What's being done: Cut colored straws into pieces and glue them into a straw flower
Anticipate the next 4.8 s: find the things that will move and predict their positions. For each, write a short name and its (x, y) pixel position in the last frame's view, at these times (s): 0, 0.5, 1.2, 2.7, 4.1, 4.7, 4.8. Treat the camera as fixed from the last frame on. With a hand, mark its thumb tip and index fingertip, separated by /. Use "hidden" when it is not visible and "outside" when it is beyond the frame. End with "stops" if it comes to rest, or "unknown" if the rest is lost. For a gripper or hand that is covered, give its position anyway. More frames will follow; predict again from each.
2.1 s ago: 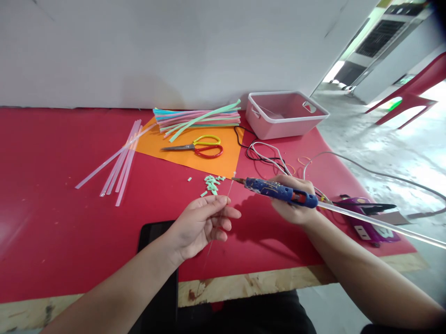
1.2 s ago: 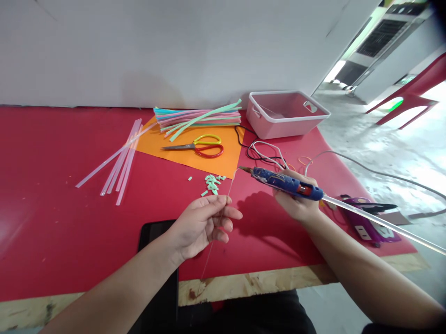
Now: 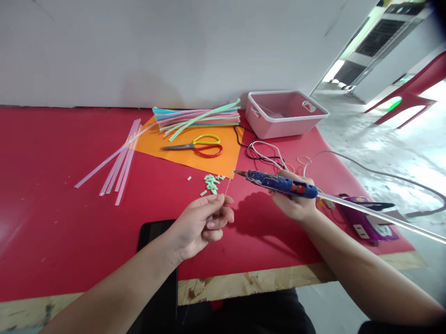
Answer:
blue hot glue gun: (280, 184) (280, 184) (281, 187) (280, 190) (281, 185) (277, 191) (276, 194)
left hand: (225, 197)/(228, 204) (227, 198)/(219, 205) (225, 196)/(223, 204) (223, 196)/(224, 206) (226, 198)/(220, 207) (224, 197)/(221, 203) (225, 197)/(221, 204)
right hand: (273, 193)/(275, 194) (274, 193)/(276, 194) (273, 196)/(275, 195) (273, 197)/(275, 197) (272, 192)/(271, 188) (270, 197)/(267, 191) (270, 197)/(266, 191)

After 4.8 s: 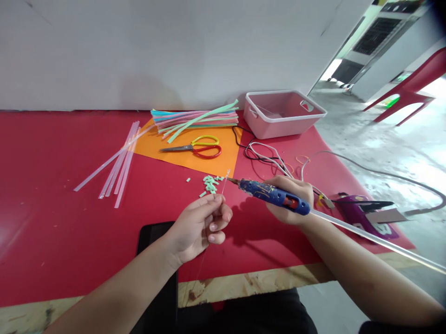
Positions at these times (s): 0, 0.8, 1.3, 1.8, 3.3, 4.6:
blue hot glue gun: (273, 195) (272, 196) (266, 173) (257, 166) (267, 166) (267, 166)
thin metal wire: (215, 223) (215, 224) (208, 219) (199, 202) (199, 209) (219, 220)
long light green pipe cleaner: (201, 117) (201, 117) (201, 117) (201, 117) (202, 121) (289, 197)
left hand: (224, 198)/(220, 205) (224, 199)/(223, 205) (213, 191)/(214, 196) (203, 184)/(199, 190) (204, 187)/(200, 194) (232, 204)/(226, 210)
right hand: (269, 198)/(265, 191) (268, 199)/(263, 193) (272, 180)/(266, 168) (268, 165)/(261, 165) (190, 115)/(187, 111) (257, 181)/(255, 181)

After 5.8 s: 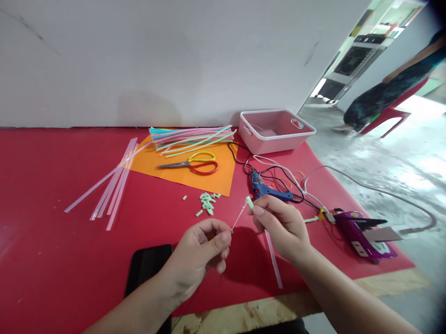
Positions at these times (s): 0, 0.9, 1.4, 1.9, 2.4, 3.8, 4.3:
long light green pipe cleaner: (289, 220) (291, 219) (289, 220) (292, 219) (295, 219) (305, 217) (287, 222)
left hand: (234, 233)/(227, 237) (235, 236)/(232, 237) (232, 240)/(234, 244) (234, 239)/(228, 243) (236, 239)/(228, 243) (239, 240)/(230, 242) (232, 232)/(226, 233)
right hand: (255, 209)/(256, 221) (261, 211)/(259, 216) (257, 215)/(256, 216) (259, 213)/(257, 215) (259, 212)/(257, 215) (267, 207)/(264, 203) (255, 220)/(248, 218)

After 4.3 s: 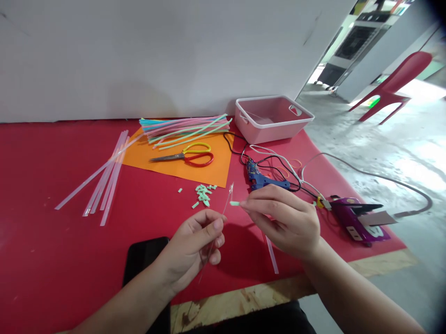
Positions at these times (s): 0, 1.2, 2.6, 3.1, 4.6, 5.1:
long light green pipe cleaner: (279, 210) (278, 215) (284, 208) (279, 214) (285, 210) (292, 206)
right hand: (250, 210)/(242, 208) (248, 211)/(238, 209) (258, 199)/(248, 194) (250, 206)/(239, 205) (257, 200)/(244, 197) (264, 192)/(253, 189)

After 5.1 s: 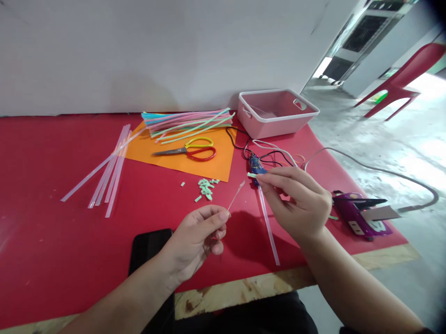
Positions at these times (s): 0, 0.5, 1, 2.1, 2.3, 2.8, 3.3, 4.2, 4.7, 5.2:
thin metal wire: (216, 230) (216, 230) (217, 231) (226, 232) (226, 232) (213, 227) (218, 229) (217, 233) (222, 226) (199, 244)
long light green pipe cleaner: (295, 198) (296, 198) (291, 199) (297, 205) (297, 205) (292, 206) (296, 207) (296, 210) (311, 224) (279, 295)
left hand: (231, 213)/(223, 221) (231, 215)/(222, 221) (232, 215)/(222, 222) (236, 223)/(230, 226) (235, 222)/(230, 225) (225, 209)/(222, 217) (229, 219)/(225, 224) (227, 224)/(229, 228) (230, 227)/(232, 226) (217, 237)/(218, 235)
right hand: (267, 185)/(257, 181) (267, 187)/(256, 184) (264, 189)/(254, 188) (257, 189)/(261, 194) (256, 189)/(261, 196) (249, 189)/(249, 188) (256, 191)/(262, 196) (262, 200)/(256, 195) (271, 203)/(265, 193) (245, 224)/(248, 219)

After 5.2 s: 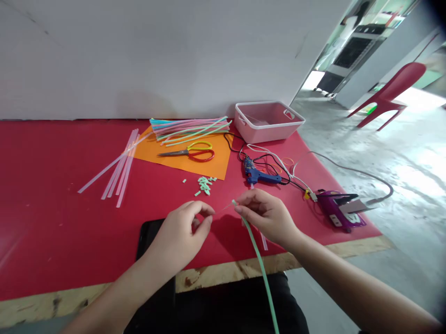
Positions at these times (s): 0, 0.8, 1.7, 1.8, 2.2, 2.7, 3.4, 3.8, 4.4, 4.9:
thin metal wire: (198, 225) (182, 224) (180, 208) (180, 207) (181, 207) (183, 207) stops
long light green pipe cleaner: (261, 263) (248, 262) (241, 249) (241, 248) (240, 247) (239, 245) (237, 247) (234, 247) stops
left hand: (213, 219)/(214, 218) (212, 213)/(213, 214) (210, 199)/(210, 200) (210, 199)/(211, 200) (210, 201)/(213, 199) (211, 202)/(216, 202) (213, 203)/(217, 204) stops
right hand: (236, 209)/(239, 206) (231, 212)/(229, 204) (226, 197)/(223, 191) (225, 197)/(223, 192) (227, 201)/(224, 192) (227, 202)/(226, 194) (227, 202)/(229, 198) (227, 201)/(228, 198) (227, 203)/(226, 194) (227, 203)/(228, 203)

